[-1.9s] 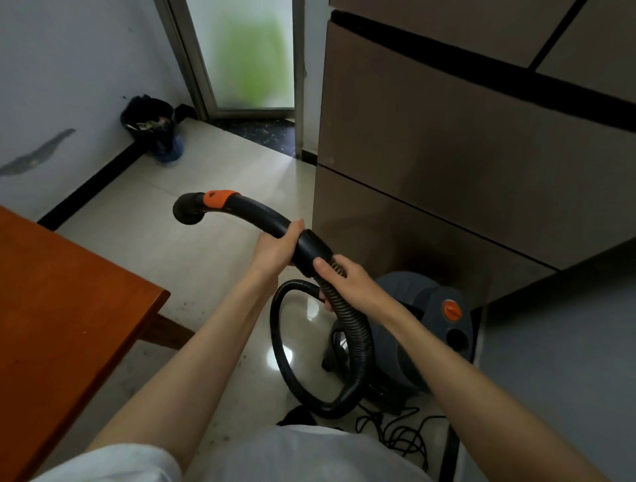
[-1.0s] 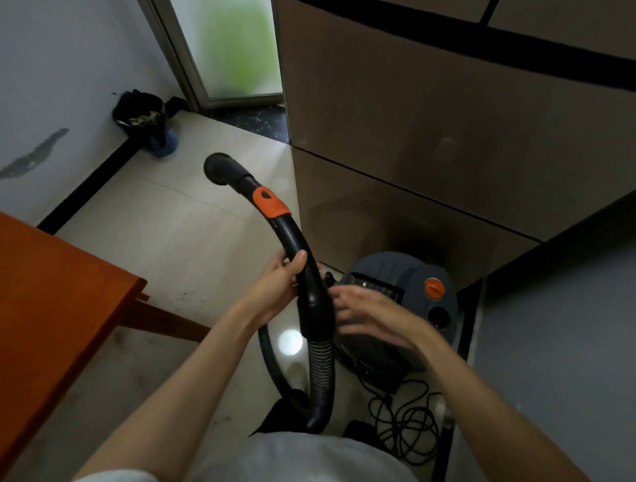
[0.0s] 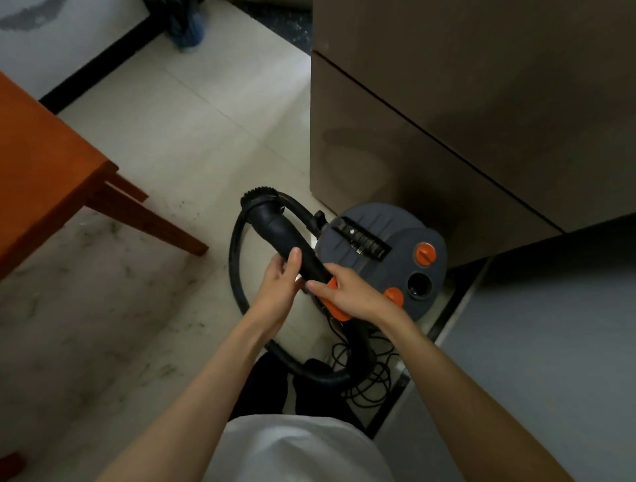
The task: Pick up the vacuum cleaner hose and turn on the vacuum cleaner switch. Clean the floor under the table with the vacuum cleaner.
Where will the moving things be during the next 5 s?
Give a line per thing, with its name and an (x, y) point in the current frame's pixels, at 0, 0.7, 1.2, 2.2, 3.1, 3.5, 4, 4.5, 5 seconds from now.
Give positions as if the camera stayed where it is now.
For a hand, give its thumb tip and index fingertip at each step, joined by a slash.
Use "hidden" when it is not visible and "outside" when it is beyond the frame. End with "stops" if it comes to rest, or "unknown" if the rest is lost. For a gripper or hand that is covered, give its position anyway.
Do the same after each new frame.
black vacuum hose with orange collar and brush nozzle: (335, 298) (355, 310) (361, 317) (357, 324) (199, 398) (145, 410) (193, 331) (215, 316) (236, 296)
orange vacuum knob: (394, 297) (394, 297) (394, 297) (395, 296) (383, 311) (383, 311) hidden hidden hidden
left hand: (299, 248)/(307, 249) (319, 262)/(329, 266) (331, 270)/(335, 272) (324, 278)/(328, 278) (144, 370)/(175, 365) (88, 390)/(116, 388) (153, 326)/(173, 325) (192, 307)/(197, 305) (222, 288)/(224, 291)
right hand: (304, 281)/(304, 279) (426, 258)/(434, 251) (427, 247)/(431, 251) (387, 289)/(391, 291) (173, 409)/(218, 418) (131, 424)/(156, 427) (179, 342)/(196, 335) (205, 324)/(215, 317) (225, 303)/(237, 301)

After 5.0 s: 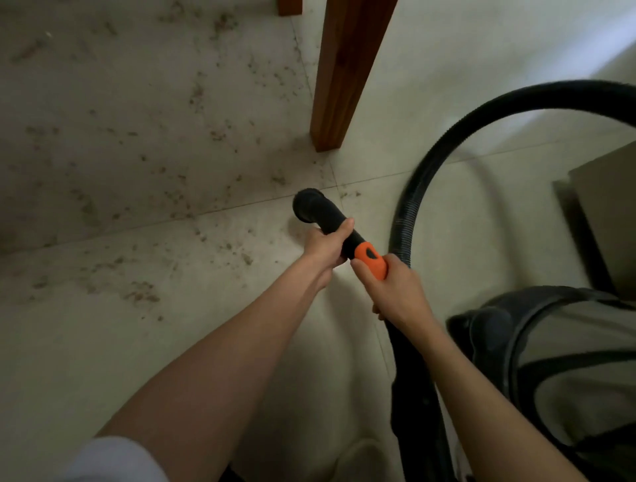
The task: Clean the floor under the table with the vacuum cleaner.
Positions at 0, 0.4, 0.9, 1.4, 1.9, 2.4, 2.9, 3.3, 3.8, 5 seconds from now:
black vacuum hose with orange collar and brush nozzle: (370, 259) (415, 224) (415, 221) (411, 205) (422, 201) (399, 183) (382, 180) (370, 187) (363, 185) (351, 186)
left hand: (351, 223)/(340, 230) (396, 202)/(391, 207) (405, 206)/(402, 212) (398, 189)/(399, 198) (419, 181)/(414, 195) (395, 165)/(386, 176) (381, 170)/(365, 171) (369, 180)/(354, 177) (362, 179)/(354, 179) (353, 177)/(348, 183)
right hand: (350, 258)/(367, 269) (400, 218)/(408, 249) (406, 215)/(411, 245) (414, 220)/(414, 243) (422, 214)/(421, 232) (399, 192)/(394, 211) (380, 196)/(377, 210) (367, 207)/(363, 219) (363, 200)/(359, 216) (351, 195)/(351, 215)

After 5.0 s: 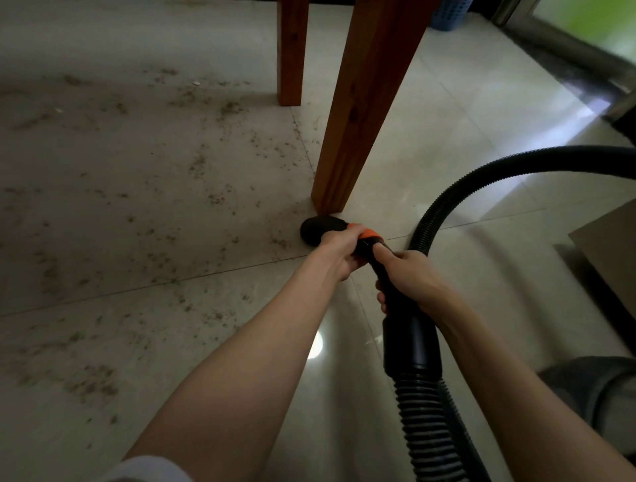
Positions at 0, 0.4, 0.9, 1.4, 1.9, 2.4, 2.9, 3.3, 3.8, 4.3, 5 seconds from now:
black vacuum hose with orange collar and brush nozzle: (367, 238) (368, 241) (411, 265) (412, 272) (425, 277) (426, 266) (412, 272) (431, 306) (430, 323) (419, 322) (468, 314)
left hand: (367, 230)/(359, 239) (369, 231)/(363, 242) (409, 252)/(402, 263) (410, 258)/(407, 271) (420, 267)/(419, 283) (433, 265)/(421, 270) (406, 255)/(401, 266) (426, 286)/(418, 297) (425, 304)/(411, 318) (414, 302)/(401, 318) (466, 296)/(451, 311)
right hand: (370, 246)/(371, 269) (373, 250)/(376, 274) (417, 279)/(416, 303) (421, 285)/(423, 312) (435, 290)/(436, 323) (433, 278)/(428, 306) (421, 288)/(421, 314) (443, 326)/(441, 356) (443, 351)/(443, 373) (430, 342)/(436, 372) (469, 324)/(475, 364)

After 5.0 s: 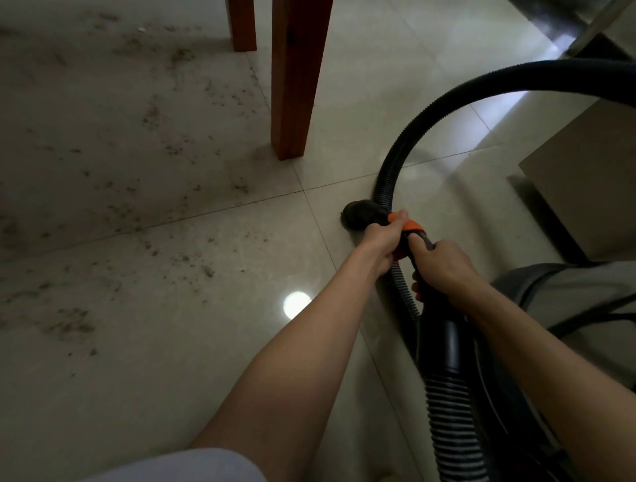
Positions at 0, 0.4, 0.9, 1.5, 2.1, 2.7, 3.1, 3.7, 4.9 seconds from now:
black vacuum hose with orange collar and brush nozzle: (409, 228) (423, 243) (386, 262) (381, 280) (383, 294) (331, 263) (336, 228) (313, 209) (303, 164)
left hand: (408, 212)/(399, 231) (420, 229)/(418, 246) (382, 250)/(384, 264) (375, 268)/(379, 282) (376, 282)/(386, 291) (327, 251)/(333, 264) (331, 214)/(330, 234) (309, 199)/(315, 221) (301, 157)/(300, 181)
right hand: (407, 234)/(412, 267) (423, 250)/(431, 285) (395, 271)/(410, 308) (389, 293)/(409, 325) (394, 307)/(419, 337) (340, 274)/(354, 300) (340, 239)/(354, 268) (314, 219)/(329, 246) (301, 173)/(311, 197)

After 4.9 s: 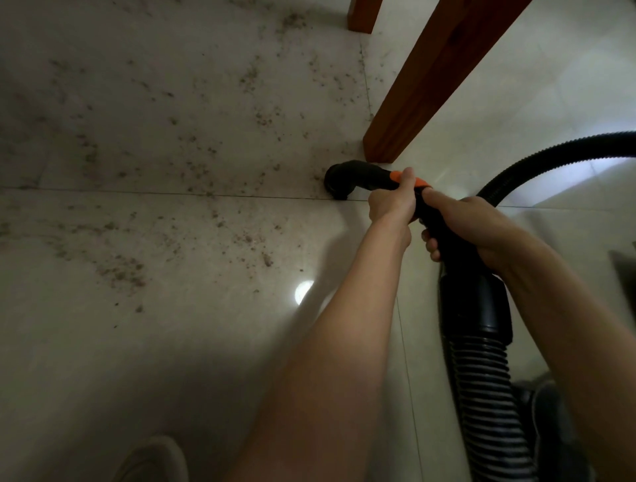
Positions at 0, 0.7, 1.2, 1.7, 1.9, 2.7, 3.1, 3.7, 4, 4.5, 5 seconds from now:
black vacuum hose with orange collar and brush nozzle: (415, 184) (402, 163) (401, 188) (390, 212) (403, 224) (363, 209) (371, 186) (358, 167) (367, 163) (363, 167) (364, 193)
left hand: (415, 175)/(397, 198) (400, 155)/(389, 175) (400, 184)/(392, 203) (383, 196)/(374, 216) (404, 212)/(396, 228) (361, 189)/(370, 205) (368, 168)/(372, 183) (359, 150)/(361, 166) (369, 146)/(371, 161) (367, 151)/(367, 168) (372, 177)/(369, 199)
right hand: (416, 195)/(415, 224) (402, 169)/(402, 198) (403, 196)/(404, 230) (396, 221)/(396, 252) (399, 216)/(397, 254) (360, 201)/(343, 232) (368, 176)/(350, 204) (357, 155)/(334, 179) (367, 150)/(340, 175) (364, 156)/(336, 176) (366, 184)/(329, 200)

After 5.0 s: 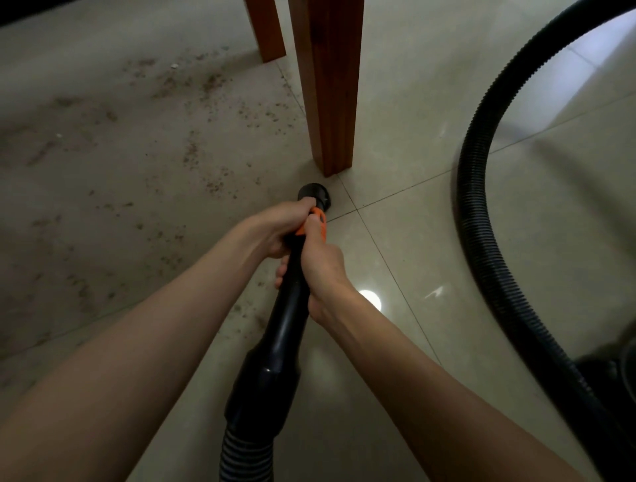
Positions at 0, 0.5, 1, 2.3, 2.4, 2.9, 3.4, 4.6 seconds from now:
black vacuum hose with orange collar and brush nozzle: (311, 223) (314, 210) (307, 214) (301, 159) (294, 159) (297, 174) (298, 202) (362, 331)
left hand: (317, 200)/(322, 225) (320, 187)/(324, 211) (308, 190)/(318, 212) (295, 151)/(304, 167) (289, 151)/(299, 167) (293, 164)/(293, 180) (297, 192)/(304, 203) (343, 298)/(352, 314)
right hand: (304, 215)/(277, 248) (312, 199)/(287, 233) (300, 208)/(283, 243) (288, 158)/(292, 187) (281, 159)/(288, 186) (289, 174)/(291, 206) (284, 201)/(298, 238) (344, 324)/(350, 361)

